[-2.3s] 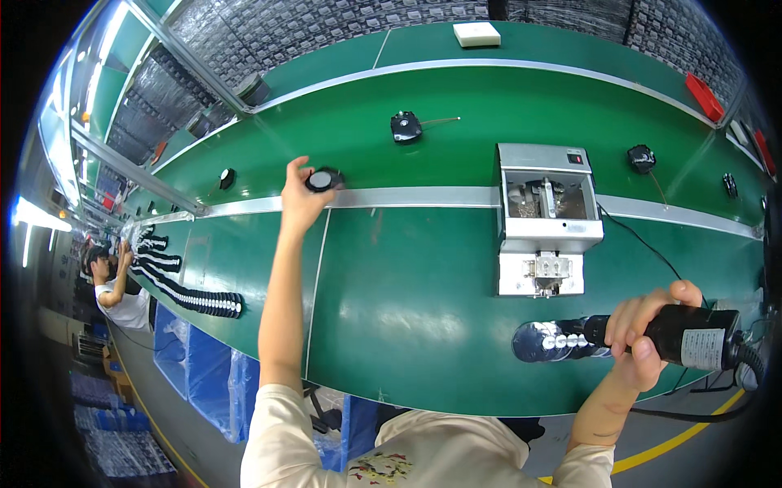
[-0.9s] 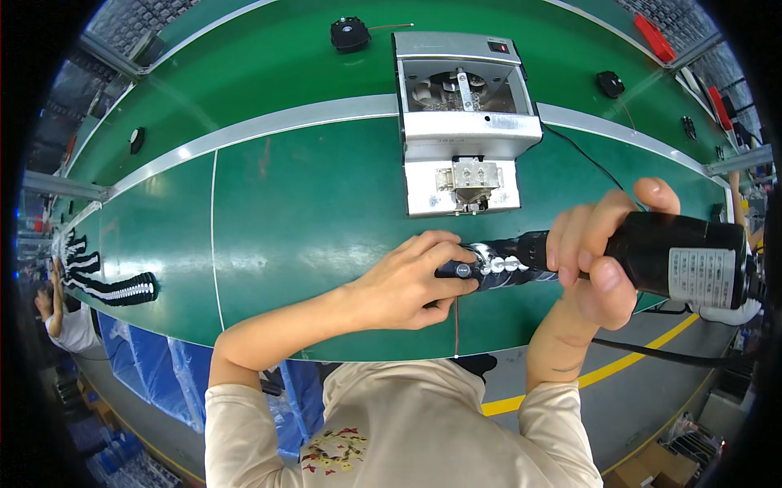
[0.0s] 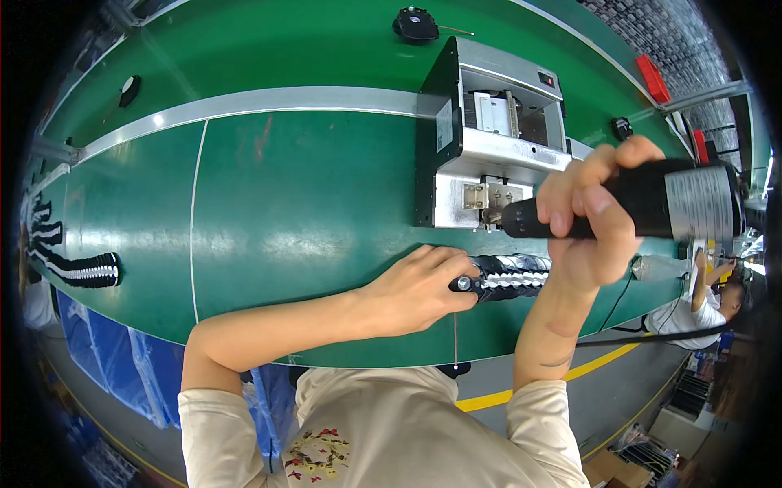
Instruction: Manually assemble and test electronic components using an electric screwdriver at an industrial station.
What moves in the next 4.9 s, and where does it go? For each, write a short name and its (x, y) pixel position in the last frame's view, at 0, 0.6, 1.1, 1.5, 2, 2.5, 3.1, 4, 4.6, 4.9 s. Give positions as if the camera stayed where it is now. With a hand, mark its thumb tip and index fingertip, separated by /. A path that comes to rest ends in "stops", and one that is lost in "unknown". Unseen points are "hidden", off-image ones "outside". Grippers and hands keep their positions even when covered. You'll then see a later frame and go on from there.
black electric screwdriver: (635, 204) (607, 278) (591, 295) (650, 216) (619, 288) (590, 330) (617, 321) (640, 292) (646, 297) (653, 302)
black speaker module with wire: (462, 278) (463, 278) (462, 279) (460, 281) (461, 281) (462, 282) (461, 278) (445, 37) stops
black speaker module with wire: (128, 90) (128, 90) (128, 90) (128, 90) (128, 90) (128, 90) (128, 90) (220, 46) (321, 226) (354, 238)
left hand: (448, 306)/(467, 301) (449, 307)/(468, 301) (450, 307)/(465, 303) (452, 309)/(473, 300) (452, 309)/(471, 300) (452, 309)/(472, 301) (448, 312)/(471, 299) (233, 54)/(216, 53) (289, 195)/(290, 184) (327, 247)/(329, 238)
right hand: (597, 191)/(623, 130) (558, 275)/(598, 235) (530, 293)/(575, 256) (631, 204)/(665, 134) (592, 284)/(640, 226) (544, 322)/(589, 290) (598, 343)/(647, 273) (607, 300)/(646, 229) (613, 303)/(650, 226) (614, 308)/(654, 228)

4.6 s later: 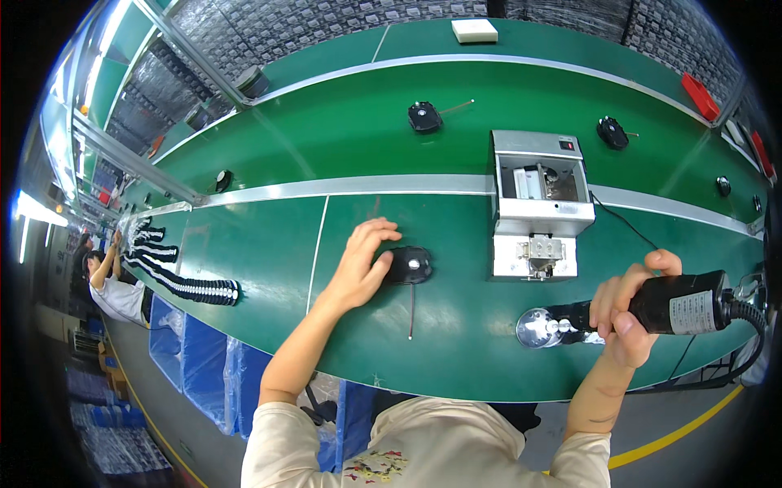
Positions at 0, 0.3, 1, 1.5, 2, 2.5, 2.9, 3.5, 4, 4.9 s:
black electric screwdriver: (657, 306) (663, 308) (660, 307) (659, 284) (628, 221) (605, 282) (585, 293) (594, 289) (610, 216) (562, 357)
black speaker module with wire: (407, 265) (426, 275) (534, 321) (533, 323) (501, 319) (498, 319) (503, 319) (507, 321) (508, 324) (516, 326)
left hand: (392, 255)/(392, 247) (418, 297)/(420, 288) (522, 355)/(541, 343) (529, 350)/(537, 344) (502, 348)/(511, 341) (503, 348)/(513, 343) (502, 348)/(512, 343) (503, 349)/(513, 342) (501, 350)/(512, 342) (498, 358)/(511, 347)
right hand: (622, 315)/(654, 242) (622, 318)/(655, 242) (624, 319)/(657, 238) (623, 292)/(659, 204) (592, 217)/(607, 158) (577, 282)/(615, 226) (543, 299)/(580, 260) (565, 298)/(600, 237) (583, 220)/(596, 163) (518, 356)/(556, 332)

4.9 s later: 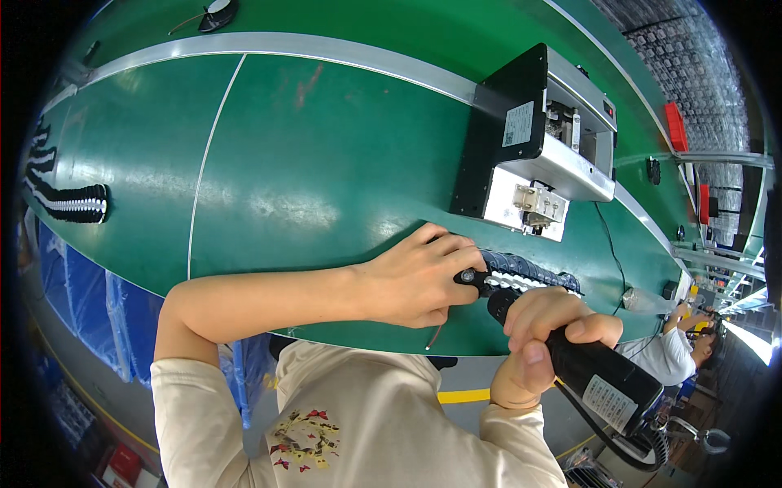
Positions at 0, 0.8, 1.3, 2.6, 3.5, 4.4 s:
black electric screwdriver: (584, 362) (659, 324) (652, 326) (657, 325) (672, 224) (653, 292)
black speaker module with wire: (469, 273) (428, 134) (623, 142) stops
black speaker module with wire: (219, 12) (219, 12) outside (508, 284) (493, 274) (484, 271)
left hand: (443, 308)/(463, 298) (389, 153)/(413, 120) (294, 3)/(277, 8) (453, 300)/(477, 292) (453, 294)/(465, 291) (452, 296)/(470, 292)
right hand: (524, 345)/(577, 329) (637, 323)/(687, 271) (621, 322)/(665, 272) (626, 325)/(669, 272) (637, 206)/(666, 159) (628, 279)/(676, 239)

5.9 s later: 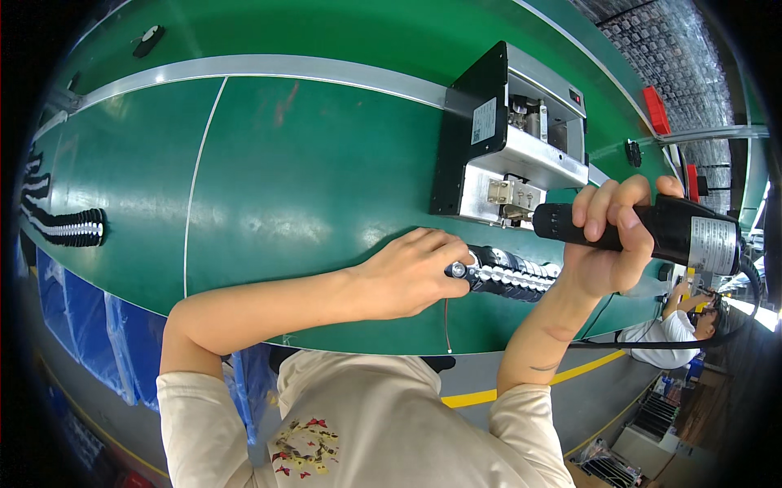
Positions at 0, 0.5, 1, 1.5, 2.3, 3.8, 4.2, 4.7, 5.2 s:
black electric screwdriver: (648, 229) (635, 269) (636, 236) (593, 295) (640, 327) (676, 169) (636, 373) (614, 391) (607, 387)
black speaker module with wire: (459, 267) (458, 269) (457, 269) (463, 269) (455, 264) (402, 52) (402, 52) (402, 52) hidden
black speaker module with wire: (148, 40) (148, 40) (148, 40) (148, 40) (148, 40) (248, 32) (276, 188) stops
left hand: (439, 295)/(457, 289) (440, 293)/(454, 291) (439, 295)/(457, 289) (442, 296)/(457, 290) (439, 297)/(461, 288) (255, 38)/(262, 19) (284, 221)/(295, 184) (408, 371)/(413, 368) (399, 370)/(403, 368)
right hand: (629, 212)/(666, 164) (619, 261)/(664, 213) (613, 226)/(646, 178) (548, 291)/(592, 260) (651, 366)/(709, 258) (694, 154)/(709, 140) (680, 398)/(715, 371) (638, 409)/(674, 372) (631, 404)/(670, 364)

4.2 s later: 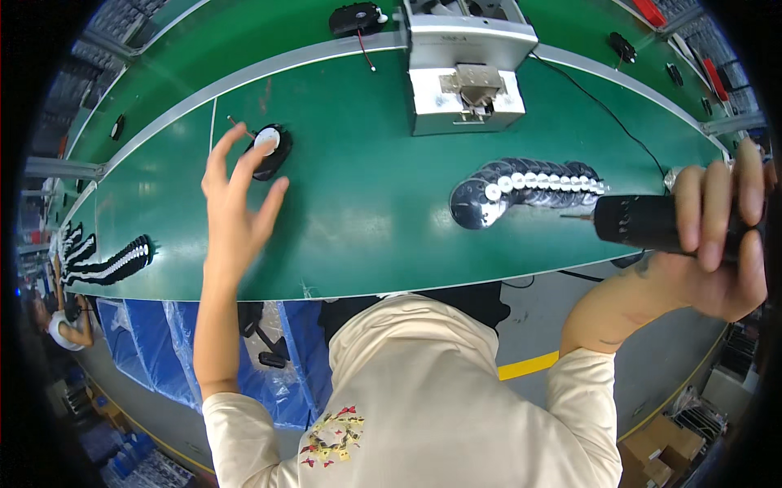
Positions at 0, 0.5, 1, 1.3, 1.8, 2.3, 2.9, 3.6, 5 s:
black electric screwdriver: (690, 226) (671, 267) (657, 258) (664, 248) (694, 175) (683, 154) (654, 112) (636, 89) (636, 65)
black speaker module with wire: (269, 150) (269, 150) (269, 150) (269, 150) (269, 150) (269, 150) (302, 168) (435, 199) (453, 186)
left hand: (276, 180)/(270, 143) (453, 318)/(458, 315) (447, 322)/(452, 319) (451, 319)/(453, 318) (468, 241)/(482, 225) (267, 107)/(260, 86) (296, 165)/(290, 144) (438, 236)/(437, 216) (455, 220)/(461, 208)

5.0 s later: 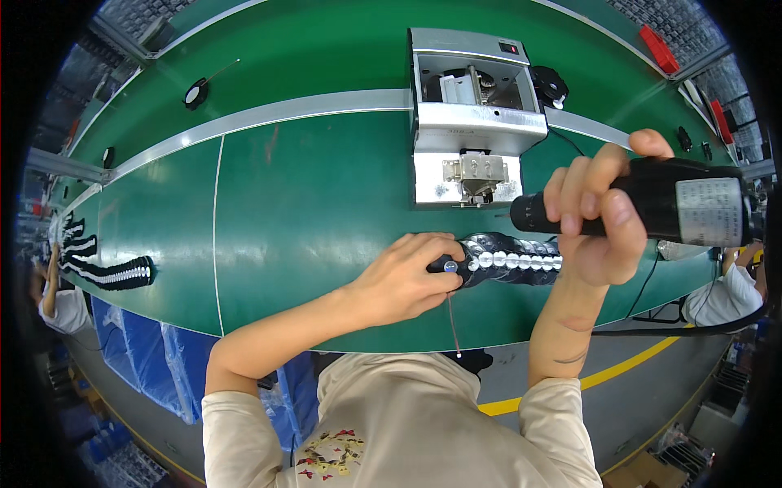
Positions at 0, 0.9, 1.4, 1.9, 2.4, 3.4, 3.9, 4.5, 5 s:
black electric screwdriver: (641, 204) (576, 213) (534, 234) (577, 208) (590, 155) (545, 262) (519, 309) (642, 264) (636, 261)
black speaker module with wire: (447, 262) (441, 257) (438, 256) (440, 256) (437, 257) (436, 256) (433, 256) (399, 270) (250, 60)
black speaker module with wire: (195, 93) (195, 93) (195, 93) (195, 93) (195, 93) (195, 93) (195, 93) (195, 93) (320, 44)
left hand: (446, 292)/(452, 284) (439, 289)/(447, 277) (438, 287)/(446, 280) (440, 285)/(447, 278) (438, 288)/(447, 279) (436, 289)/(447, 279) (433, 294)/(444, 282) (402, 288)/(427, 261) (362, 63)/(341, 45)
right hand: (619, 203)/(636, 120) (556, 216)/(595, 146) (470, 235)/(523, 198) (568, 208)/(607, 119) (562, 140)/(588, 69) (511, 264)/(563, 208) (461, 302)/(512, 273) (635, 276)/(685, 163) (597, 267)/(649, 172)

